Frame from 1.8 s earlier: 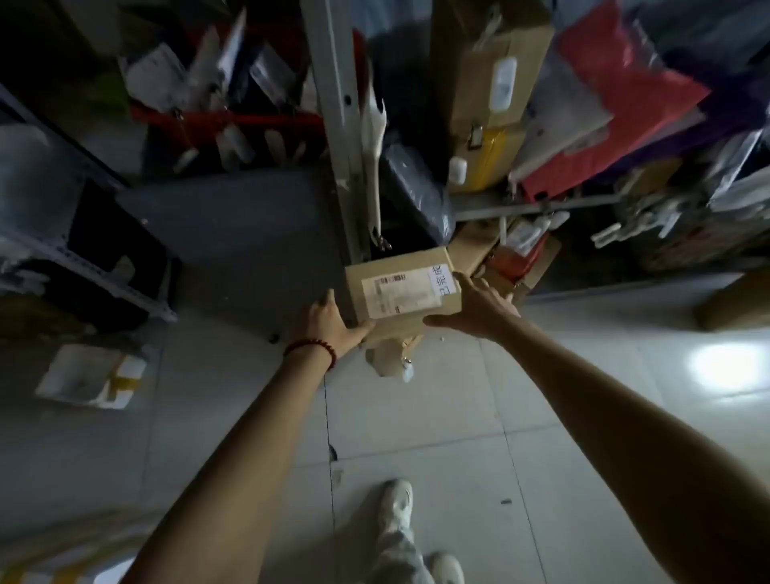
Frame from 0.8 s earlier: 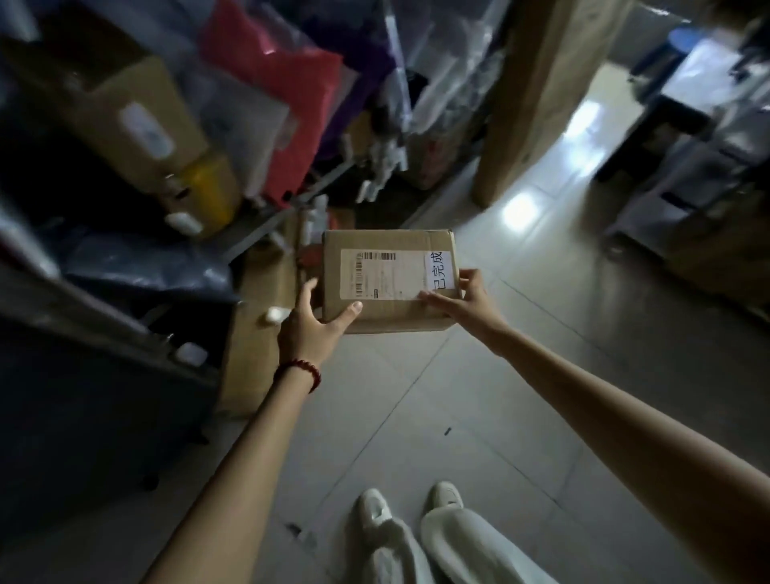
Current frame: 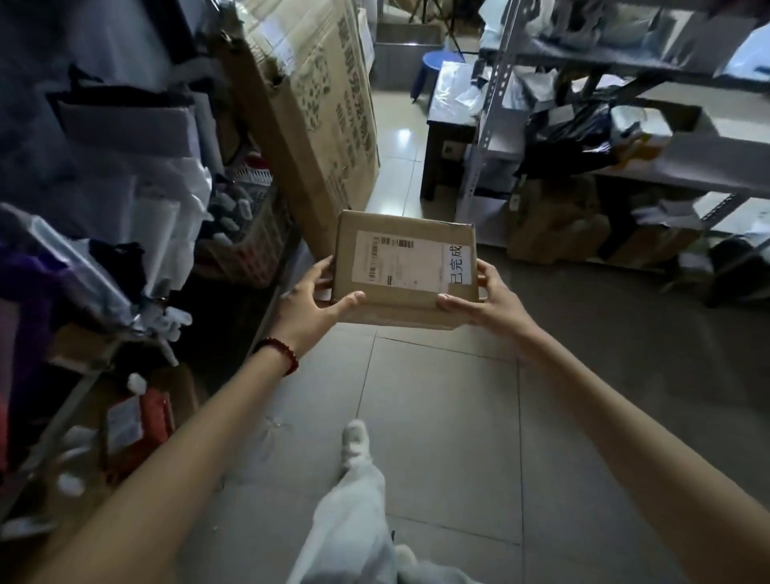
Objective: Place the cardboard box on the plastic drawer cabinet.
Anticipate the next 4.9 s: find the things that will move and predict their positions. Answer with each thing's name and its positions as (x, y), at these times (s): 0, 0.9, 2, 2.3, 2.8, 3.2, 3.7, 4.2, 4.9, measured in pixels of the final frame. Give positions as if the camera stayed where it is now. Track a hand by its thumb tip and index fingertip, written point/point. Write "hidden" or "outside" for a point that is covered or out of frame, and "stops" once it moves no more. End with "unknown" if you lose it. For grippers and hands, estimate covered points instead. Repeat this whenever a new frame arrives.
small cardboard box with white label: (405, 269) (408, 85) (413, 9) outside outside outside outside outside outside
left hand: (361, 291)/(331, 252) (376, 76)/(362, 54) outside outside outside outside outside outside outside
right hand: (438, 298)/(465, 254) (426, 78)/(451, 61) outside outside outside outside outside outside outside

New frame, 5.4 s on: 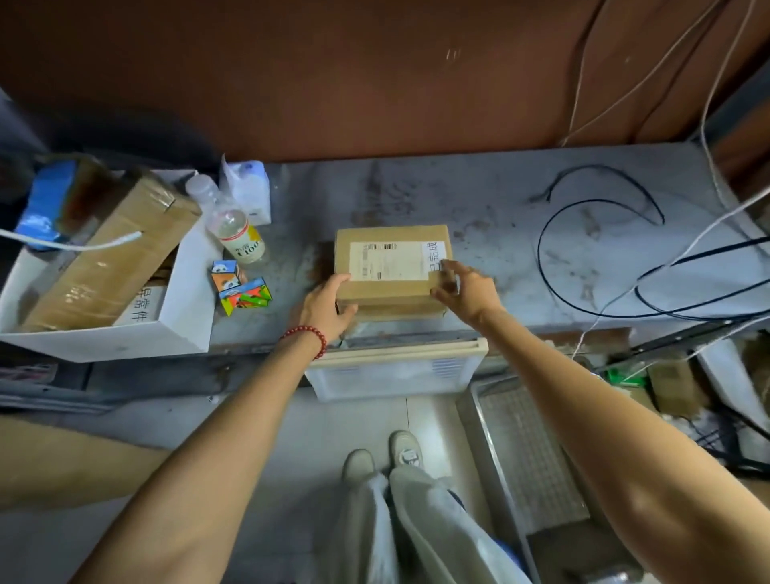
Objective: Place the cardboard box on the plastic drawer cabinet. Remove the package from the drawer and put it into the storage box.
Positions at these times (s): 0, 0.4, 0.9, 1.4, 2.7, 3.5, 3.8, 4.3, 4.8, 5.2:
translucent ribbed cabinet flap: (395, 377) (395, 377) (395, 377) (395, 377) (395, 377) (395, 377) (398, 388) (394, 398) (397, 410) (403, 423)
left hand: (355, 304)/(349, 278) (338, 321)/(330, 290) (329, 330)/(318, 301) (345, 365)/(329, 339) (345, 415)/(336, 397) (340, 424)/(332, 402) (336, 446)/(331, 418) (338, 458)/(328, 431) (336, 465)/(324, 440) (338, 464)/(326, 448)
right hand: (432, 291)/(443, 262) (426, 308)/(441, 278) (415, 304)/(430, 270) (442, 323)/(453, 286) (419, 408)/(422, 389) (421, 421)/(430, 394) (425, 440)/(432, 410) (424, 439)/(431, 414) (435, 454)/(438, 428) (441, 451)/(447, 430)

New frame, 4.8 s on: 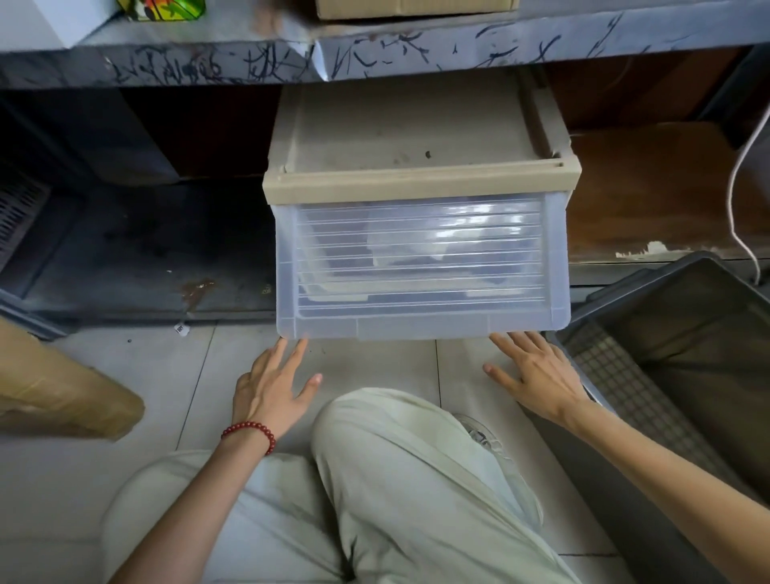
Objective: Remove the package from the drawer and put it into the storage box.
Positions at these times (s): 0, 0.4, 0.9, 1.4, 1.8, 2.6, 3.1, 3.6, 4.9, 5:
translucent ribbed cabinet flap: (421, 266) (430, 257) (423, 222) (419, 202) stops
small glossy white mailer: (409, 238) (409, 238) (409, 238) (409, 238) (409, 238) (408, 243) (424, 268) (433, 277) (628, 322) (651, 333)
left hand: (316, 371)/(300, 331) (309, 340)/(295, 318) (320, 279)/(298, 256) (330, 229)/(303, 211) (374, 245)/(356, 223) (392, 260)/(367, 243) (394, 319)/(394, 281) (401, 278)/(401, 276) (594, 277)/(578, 268) (610, 284)/(595, 283)
right hand: (486, 362)/(490, 327) (502, 327)/(510, 303) (481, 264)/(494, 248) (463, 218)/(484, 206) (438, 235)/(448, 224) (418, 241)/(442, 234) (437, 291)/(457, 265) (451, 299)/(467, 267) (674, 325)/(691, 302) (699, 342)/(726, 321)

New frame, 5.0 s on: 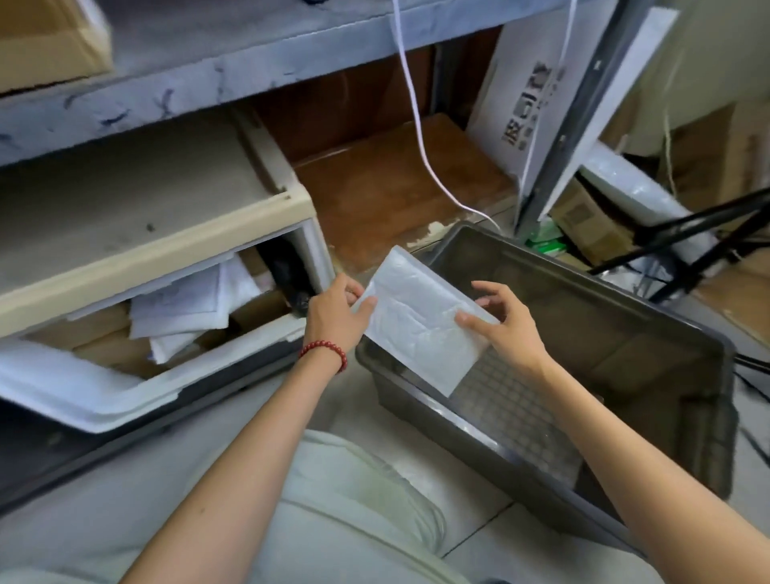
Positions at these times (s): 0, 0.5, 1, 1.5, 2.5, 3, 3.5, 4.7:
small glossy white mailer: (425, 319) (473, 349) (439, 394) (410, 371) stops
left hand: (374, 292)/(362, 295) (422, 312)/(416, 298) (383, 314)/(388, 299) (370, 280)/(378, 268) (322, 316)/(311, 298) (191, 377)/(174, 356) (175, 342)/(147, 312) (186, 331)/(131, 310)
right hand: (457, 312)/(472, 283) (505, 360)/(529, 344) (465, 402)/(477, 392) (431, 394)/(444, 370) (398, 334)/(409, 308) (255, 351)/(266, 317) (212, 312)/(229, 293) (221, 317)/(239, 335)

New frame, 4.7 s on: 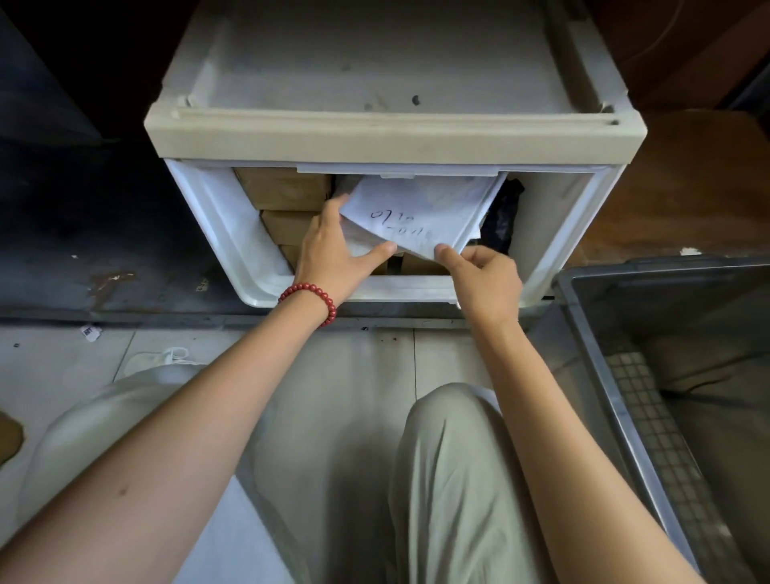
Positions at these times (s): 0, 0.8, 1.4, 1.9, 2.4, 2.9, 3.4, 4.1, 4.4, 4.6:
white mailer with handwritten numbers: (415, 213) (434, 298) (439, 314) (443, 277) (453, 290) (678, 313) (696, 421) (586, 409) (600, 413) (625, 436)
left hand: (393, 242)/(346, 192) (393, 329)/(376, 280) (385, 391)/(395, 327) (371, 295)/(367, 290) (377, 293)/(364, 260) (562, 285)/(557, 200) (663, 366)/(663, 319) (625, 347)/(578, 285) (558, 352)/(534, 301) (494, 338)/(477, 289)
right hand: (440, 245)/(458, 276) (479, 383)/(482, 335) (493, 357)/(510, 314) (497, 350)/(563, 304) (514, 342)/(554, 316) (712, 374)/(739, 375) (726, 499)/(737, 497) (583, 444)/(604, 463) (616, 433)/(643, 444) (633, 382)/(645, 380)

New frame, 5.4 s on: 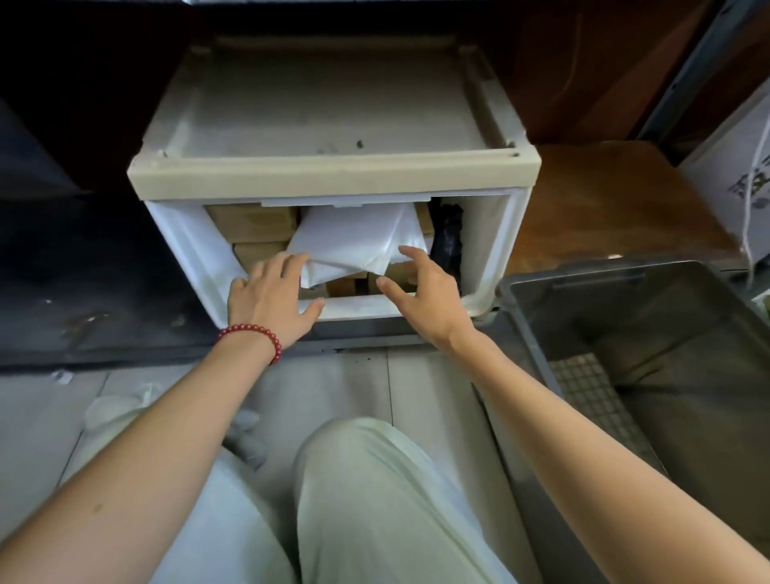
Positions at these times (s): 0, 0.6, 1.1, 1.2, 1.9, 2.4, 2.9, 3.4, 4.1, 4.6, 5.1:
white bubble mailer with shipping label: (349, 238) (359, 243) (369, 263) (368, 270) (382, 269) (395, 246) (395, 282) (435, 288) (657, 354) (687, 417) (614, 434)
left hand: (322, 293)/(304, 250) (351, 289)/(316, 224) (362, 325)/(315, 257) (355, 349)/(324, 274) (305, 295)/(308, 275) (321, 253)/(304, 252) (310, 286)/(258, 226) (366, 320)/(321, 247) (603, 339)/(580, 268) (643, 373)/(646, 319) (619, 360)/(634, 328)
right hand: (379, 277)/(401, 246) (382, 267)/(405, 232) (404, 317)/(427, 273) (411, 327)/(431, 285) (509, 261)/(475, 247) (480, 287)/(504, 255) (495, 328)/(502, 313) (525, 325)/(564, 284) (743, 419)/outside (725, 490)/(747, 503) (653, 477)/(676, 488)

